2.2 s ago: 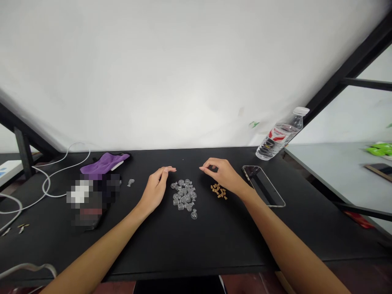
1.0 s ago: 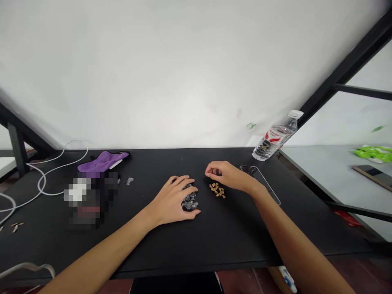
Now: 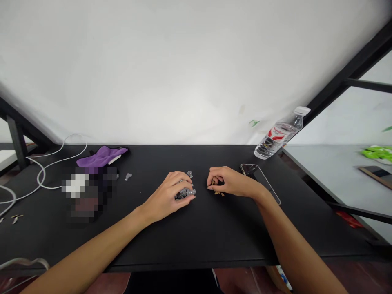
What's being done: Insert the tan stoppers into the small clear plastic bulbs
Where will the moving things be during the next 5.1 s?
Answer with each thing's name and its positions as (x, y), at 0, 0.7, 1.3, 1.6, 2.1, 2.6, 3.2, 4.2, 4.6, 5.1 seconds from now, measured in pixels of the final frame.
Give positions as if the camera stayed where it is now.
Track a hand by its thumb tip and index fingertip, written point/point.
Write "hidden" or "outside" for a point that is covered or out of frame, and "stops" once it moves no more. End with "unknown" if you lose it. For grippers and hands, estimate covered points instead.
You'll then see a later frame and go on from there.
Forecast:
small clear plastic bulb: (192, 192) (189, 185) (189, 185) (188, 183) (188, 182) (188, 183) (187, 180) (195, 177) stops
small tan stopper: (208, 188) (194, 183) (193, 183) (192, 183) (192, 181) (192, 182) (190, 180) (199, 178) stops
left hand: (193, 196)/(193, 193) (190, 188)/(189, 184) (191, 191)/(190, 186) (190, 187)/(189, 182) (189, 186)/(186, 182) (189, 187)/(186, 186) (189, 184)/(186, 182) (190, 192)/(195, 188) (185, 185)/(190, 184) (180, 178)/(184, 178)
right hand: (207, 187)/(210, 189) (197, 184)/(196, 182) (195, 184)/(192, 177) (193, 184)/(193, 182) (193, 181)/(193, 182) (193, 181)/(193, 184) (191, 183)/(190, 179) (199, 179)/(201, 179) stops

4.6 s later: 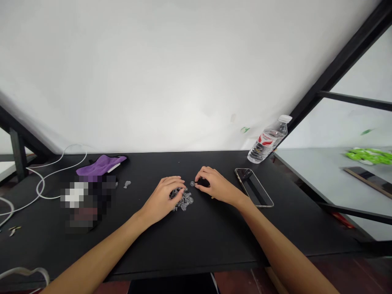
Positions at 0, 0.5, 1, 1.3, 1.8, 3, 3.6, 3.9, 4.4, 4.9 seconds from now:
small clear plastic bulb: hidden hidden hidden (180, 187) (185, 183) (186, 185) (185, 184) (188, 182) (194, 180) (194, 179)
small tan stopper: hidden hidden hidden (203, 188) (190, 183) (190, 184) (189, 183) (192, 182) (198, 181) (198, 180)
left hand: (182, 190)/(187, 189) (177, 185)/(181, 184) (181, 185)/(185, 183) (182, 186)/(183, 185) (186, 185)/(184, 181) (188, 189)/(185, 187) (187, 189)/(185, 189) (189, 190)/(188, 180) (186, 192)/(189, 188) (183, 186)/(187, 183)
right hand: (197, 185)/(197, 183) (198, 183)/(198, 182) (206, 187)/(208, 186) (203, 189)/(204, 189) (192, 185)/(191, 184) (190, 185)/(191, 187) (190, 184)/(191, 187) (194, 182)/(194, 183) (199, 180)/(202, 181) (206, 180)/(207, 183)

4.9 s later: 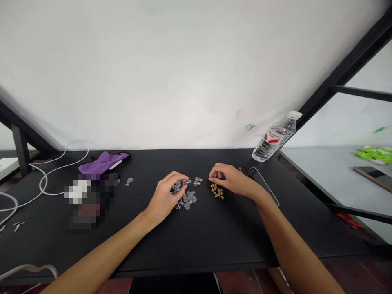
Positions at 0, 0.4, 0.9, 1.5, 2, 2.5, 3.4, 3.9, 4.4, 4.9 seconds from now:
small clear plastic bulb: (187, 182) (187, 181) (188, 181) (189, 182) (188, 182) (189, 181) (191, 176) (193, 180) (197, 177) (197, 177)
small tan stopper: hidden (210, 184) (203, 177) (193, 181) (191, 181) (192, 179) (196, 176) (197, 180) (201, 179) (201, 179)
left hand: (185, 184)/(190, 181) (184, 184)/(189, 181) (185, 184)/(188, 181) (188, 186)/(189, 182) (188, 186)/(187, 182) (188, 185)/(189, 184) (187, 185)/(189, 182) (192, 197)/(196, 198) stops
right hand: (209, 178)/(211, 181) (209, 184)/(213, 186) (204, 176)/(206, 177) (196, 182)/(195, 176) (193, 182)/(195, 177) (194, 181)/(192, 176) (198, 177)/(197, 177) (197, 178)/(197, 180) (206, 176)/(205, 178) (210, 188)/(211, 190)

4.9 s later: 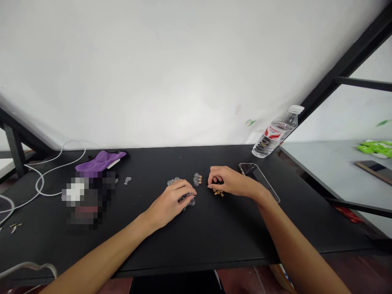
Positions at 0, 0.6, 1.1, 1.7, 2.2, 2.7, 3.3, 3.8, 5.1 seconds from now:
small clear plastic bulb: (193, 195) (191, 185) (190, 184) (192, 184) (193, 186) (191, 181) (191, 184) (195, 176) hidden
small tan stopper: (209, 186) (195, 184) (195, 183) (196, 183) (197, 185) (194, 181) (194, 184) (199, 177) hidden
left hand: (193, 196)/(197, 197) (190, 188)/(194, 187) (192, 188)/(192, 183) (192, 185)/(194, 182) (192, 187)/(194, 184) (190, 185)/(191, 180) (189, 187)/(192, 187) (184, 184)/(187, 182) (192, 195)/(196, 191)
right hand: (210, 186)/(211, 188) (195, 187)/(194, 184) (195, 185)/(196, 184) (196, 185)/(197, 180) (196, 187)/(195, 185) (194, 183)/(196, 182) (194, 184)/(195, 185) (199, 177)/(202, 177) (211, 178)/(214, 179)

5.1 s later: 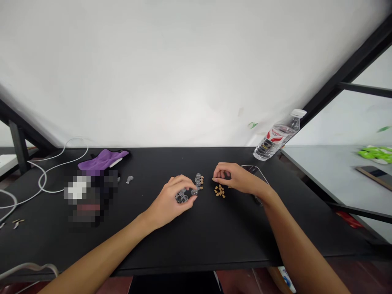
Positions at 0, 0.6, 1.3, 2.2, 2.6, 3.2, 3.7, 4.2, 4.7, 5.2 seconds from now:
small clear plastic bulb: (194, 192) (192, 182) (191, 182) (196, 177) (197, 192) stops
small tan stopper: (214, 179) (196, 182) (195, 182) (201, 177) (201, 192) stops
small tan stopper: hidden hidden hidden hidden hidden hidden (229, 186) (197, 183) stops
left hand: (194, 195)/(198, 191) (190, 183)/(192, 179) (190, 184)/(191, 180) (179, 179)/(182, 177) (184, 184)/(187, 181) (186, 187)/(191, 185) (187, 180)/(188, 177) (191, 182)/(193, 178) stops
right hand: (213, 179)/(216, 180) (197, 183)/(197, 183) (196, 183)/(195, 184) (201, 176)/(204, 180) (200, 191)/(203, 192) (217, 178)/(220, 182) (229, 187)/(229, 187) (198, 184)/(198, 182) (196, 184)/(197, 183) (195, 182)/(195, 184)

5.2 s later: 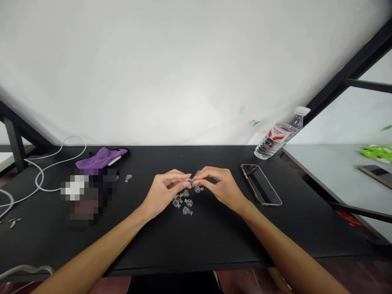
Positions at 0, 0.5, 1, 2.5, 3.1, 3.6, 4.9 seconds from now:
small clear plastic bulb: (190, 180) (190, 180) (197, 194) (198, 195) (198, 195) (198, 195) hidden
small tan stopper: (194, 180) (195, 179) (201, 193) (202, 193) (202, 193) (202, 193) hidden
small clear plastic bulb: hidden hidden (176, 183) (193, 186) (193, 185) (192, 186) (201, 196)
small tan stopper: hidden hidden hidden (197, 185) (196, 185) (195, 185) (205, 194)
left hand: (190, 183)/(193, 175) (182, 175)/(186, 171) (176, 183)/(178, 182) (194, 190)/(192, 187) (193, 190)/(191, 188) (192, 188)/(190, 188) (186, 188)/(191, 181)
right hand: (194, 181)/(195, 183) (195, 179)/(196, 180) (202, 192)/(206, 193) (199, 189)/(197, 185) (197, 189)/(197, 188) (196, 187)/(198, 186) (221, 182)/(223, 182)

